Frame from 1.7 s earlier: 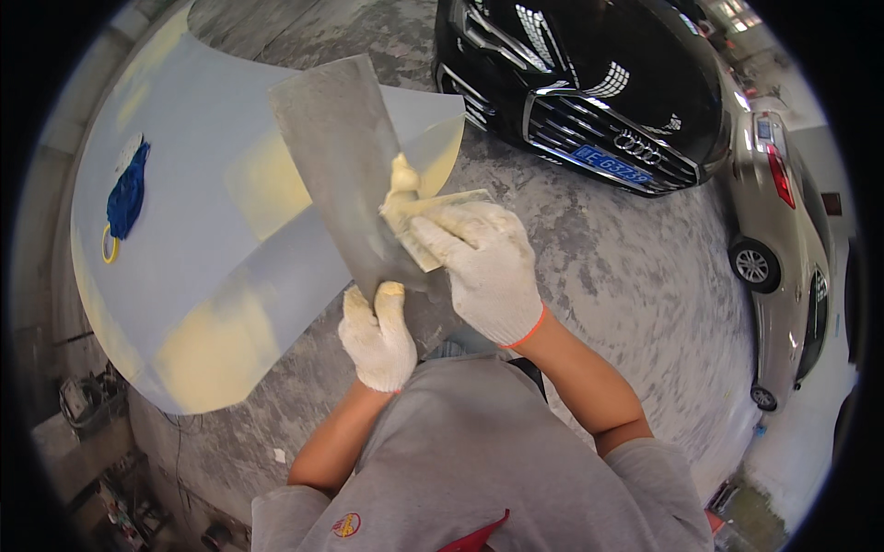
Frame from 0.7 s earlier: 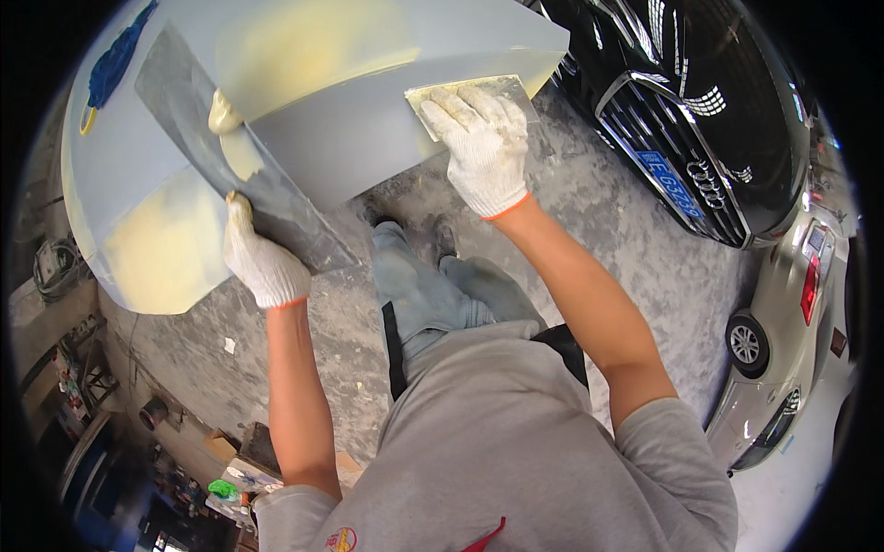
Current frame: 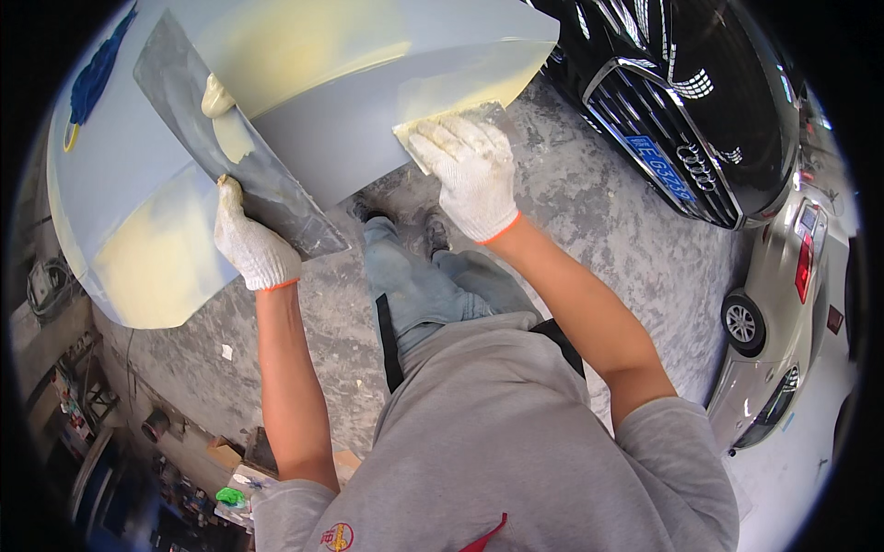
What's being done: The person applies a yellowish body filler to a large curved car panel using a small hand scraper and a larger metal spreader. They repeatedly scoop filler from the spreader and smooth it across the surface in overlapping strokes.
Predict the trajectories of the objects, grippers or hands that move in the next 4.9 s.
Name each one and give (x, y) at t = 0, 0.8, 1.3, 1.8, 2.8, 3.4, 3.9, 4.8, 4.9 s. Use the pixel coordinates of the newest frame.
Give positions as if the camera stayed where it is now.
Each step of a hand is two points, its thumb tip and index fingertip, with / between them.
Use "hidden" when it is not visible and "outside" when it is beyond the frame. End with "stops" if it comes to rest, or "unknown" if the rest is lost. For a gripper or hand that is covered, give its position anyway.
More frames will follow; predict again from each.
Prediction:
large metal spreader: (231, 149) (227, 152) (220, 153) (220, 151) (218, 155) (217, 160) stops
small hand scraper: (447, 132) (449, 104) (451, 148) (459, 107) (468, 124) (502, 74) (481, 145) (484, 126) (498, 97)
right hand: (439, 161)/(410, 137) (433, 134)/(408, 104) (450, 179)/(426, 152) (445, 139)/(421, 112) (458, 153)/(436, 128) (490, 102)/(468, 73) (472, 168)/(455, 143) (477, 149)/(460, 125) (490, 127)/(473, 102)

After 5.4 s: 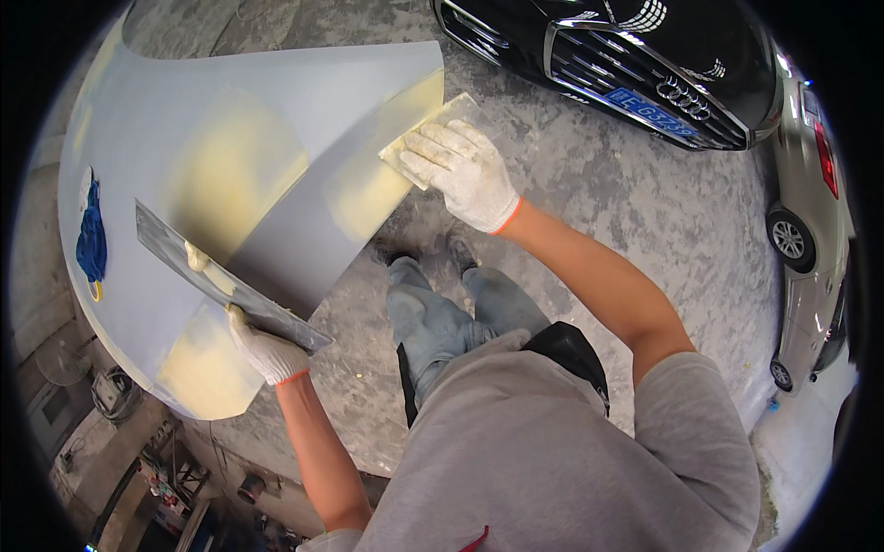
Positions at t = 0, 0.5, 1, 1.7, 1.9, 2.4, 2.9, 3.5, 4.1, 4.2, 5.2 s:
large metal spreader: (221, 284) (223, 284) (223, 279) (367, 207) (342, 199) (300, 218) (231, 285) (241, 275) (236, 277) stops
small hand scraper: (430, 138) (428, 121) (429, 177) (449, 178) (442, 238) (374, 272) (392, 165) (384, 159) (408, 190) (406, 181) (410, 137)
left hand: (230, 308)/(245, 293) (231, 308)/(246, 293) (231, 303)/(244, 285) (384, 276)/(402, 278) (377, 272)/(389, 273) (348, 306)/(358, 295) (241, 322)/(245, 302) (247, 311)/(251, 292) stops
right hand: (430, 169)/(404, 152) (425, 154)/(396, 137) (421, 214)/(392, 196) (439, 235)/(420, 163) (439, 268)/(420, 199) (405, 306)/(353, 291) (402, 187)/(365, 175) (387, 185)/(351, 176) (416, 216)/(383, 206) (415, 203)/(382, 193) (413, 161)/(378, 151)

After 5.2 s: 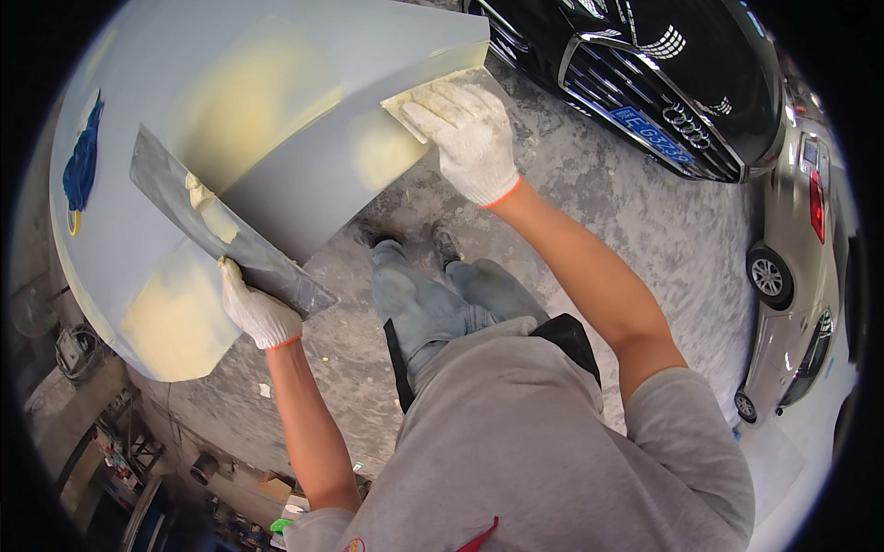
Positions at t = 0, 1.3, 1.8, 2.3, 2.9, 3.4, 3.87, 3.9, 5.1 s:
large metal spreader: (222, 229) (214, 239) (212, 241) (210, 245) (213, 241) (339, 180) (331, 162) (323, 171) (240, 313)
small hand scraper: (439, 101) (439, 134) (466, 88) (464, 87) (438, 173) (540, 194) (494, 250) (491, 252) (498, 72)
left hand: (223, 263)/(233, 244) (218, 268)/(233, 256) (214, 272)/(227, 255) (215, 275)/(228, 259) (212, 270)/(224, 253) (332, 209)/(360, 191) (335, 203)/(376, 206) (327, 211)/(369, 211) (245, 332)/(252, 305)
right hand: (436, 126)/(406, 107) (431, 163)/(411, 145) (459, 116)/(442, 93) (457, 116)/(436, 94) (417, 207)/(397, 186) (542, 233)/(539, 178) (522, 294)/(508, 243) (522, 294)/(506, 242) (503, 97)/(489, 66)

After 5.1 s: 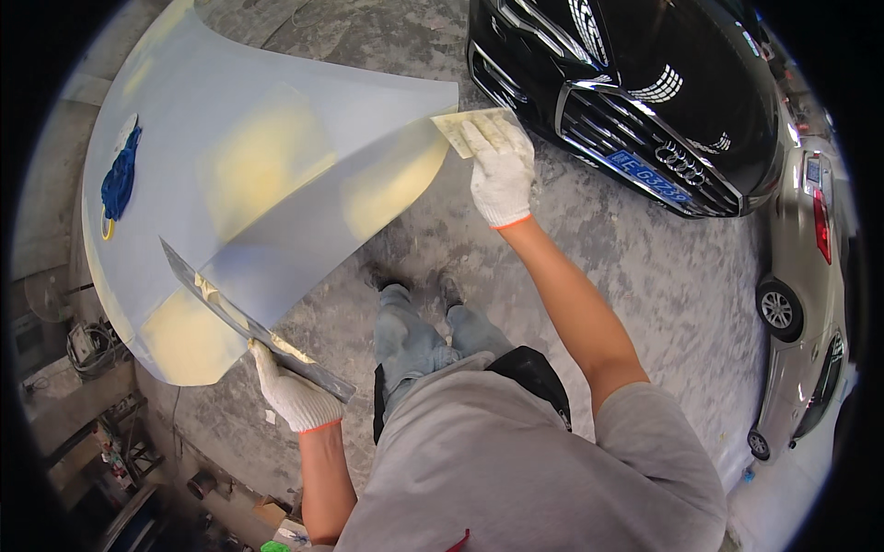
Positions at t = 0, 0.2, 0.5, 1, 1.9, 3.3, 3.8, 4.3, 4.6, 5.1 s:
large metal spreader: (249, 328) (248, 322) (247, 305) (255, 292) (271, 311) (335, 80) (444, 35) (391, 29) (401, 16) (388, 73)
small hand scraper: (475, 130) (462, 126) (450, 145) (415, 234) (474, 164) (519, 123) outside outside outside outside
left hand: (251, 344)/(260, 324) (251, 341)/(260, 325) (250, 323)/(259, 309) (257, 310)/(268, 291) (274, 332)/(286, 310) (449, 213)/(410, 169) (494, 107)/(472, 116) (442, 72)/(442, 89) (483, 52)/(482, 81) (472, 91)/(438, 104)
right hand: (481, 153)/(466, 125) (465, 148)/(449, 124) (455, 172)/(436, 147) (411, 264)/(394, 242) (471, 142)/(471, 142) (538, 104)/(541, 77) outside outside (555, 15)/(554, 29) outside

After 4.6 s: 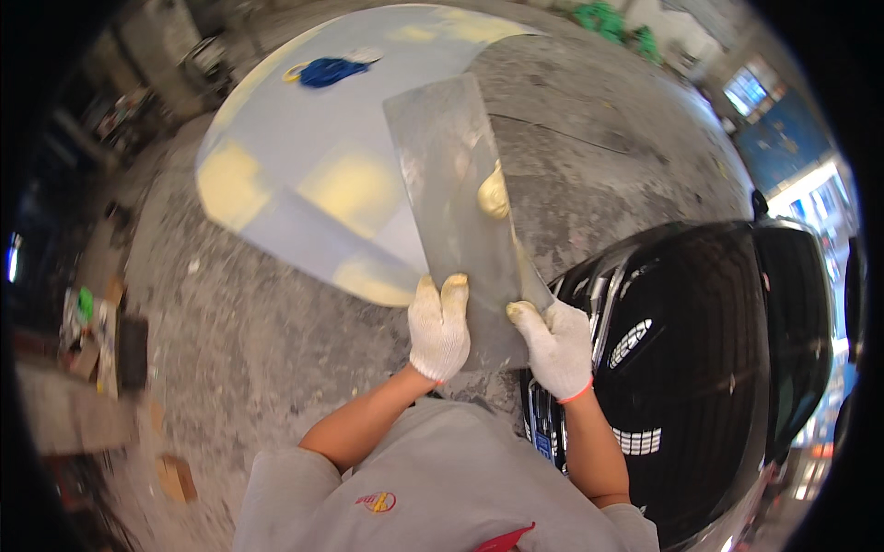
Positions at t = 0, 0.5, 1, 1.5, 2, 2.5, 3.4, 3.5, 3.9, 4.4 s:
large metal spreader: (459, 221) (411, 240) (355, 197) (269, 335) (298, 343) (298, 338) (298, 328) stops
small hand scraper: (530, 276) (500, 233) (403, 213) (360, 130) (317, 183) (319, 179) (338, 190) (345, 194) (381, 212) (371, 194)
left hand: (458, 282)/(450, 294) (424, 291)/(413, 278) (371, 236)/(364, 243) (272, 344)/(283, 346) (301, 353)/(315, 355) (299, 352)/(312, 349) (295, 343)/(311, 339) (296, 344)/(312, 342) stops
right hand: (525, 305)/(524, 313) (506, 250)/(499, 226) (426, 217)/(400, 202) (363, 129)/(352, 117) (334, 170)/(316, 177) (337, 166)/(319, 173) (353, 180)/(336, 189) (360, 185)/(342, 193) (397, 214)/(372, 220) (386, 183)/(362, 191)

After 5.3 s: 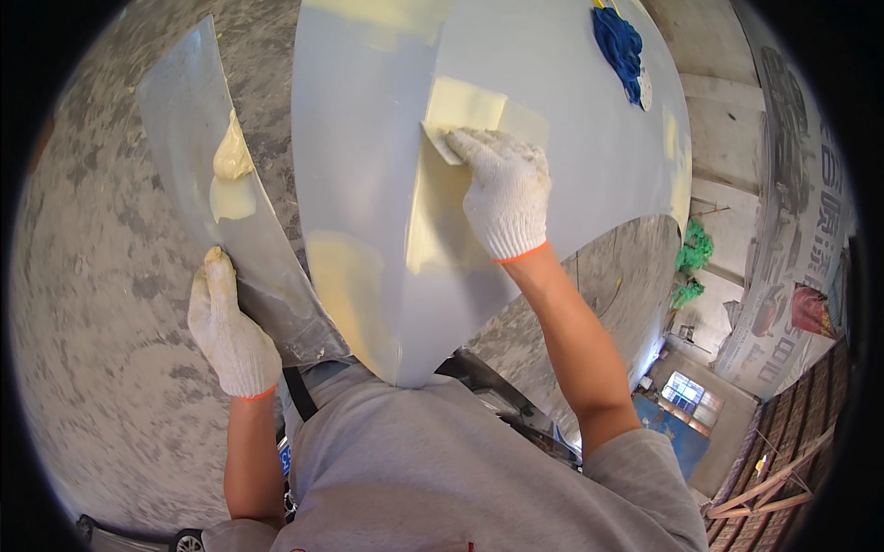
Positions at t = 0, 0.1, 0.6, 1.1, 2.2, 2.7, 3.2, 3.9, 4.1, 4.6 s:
large metal spreader: (232, 214) (234, 212) (243, 205) (238, 208) (267, 194) (271, 195) (302, 183) (410, 162) (312, 124) (147, 213)
small hand scraper: (453, 142) (448, 166) (460, 290) (502, 111) (522, 176) (498, 136) (480, 266) (465, 229) (428, 251) (459, 85)
left hand: (206, 253)/(232, 253) (208, 249)/(234, 253) (216, 239)/(243, 249) (213, 247)/(239, 269) (235, 233)/(257, 246) (241, 239)/(262, 246) (265, 231)/(280, 254) (373, 262)/(361, 256) (283, 211)/(281, 224) (130, 257)/(148, 245)
right hand: (481, 164)/(454, 138) (476, 191)/(449, 164) (459, 320)/(437, 292) (524, 131)/(510, 106) (542, 200)/(522, 168) (522, 152)/(496, 129) (478, 293)/(457, 265) (472, 274)/(462, 231) (460, 267)/(427, 231) (490, 108)/(467, 85)

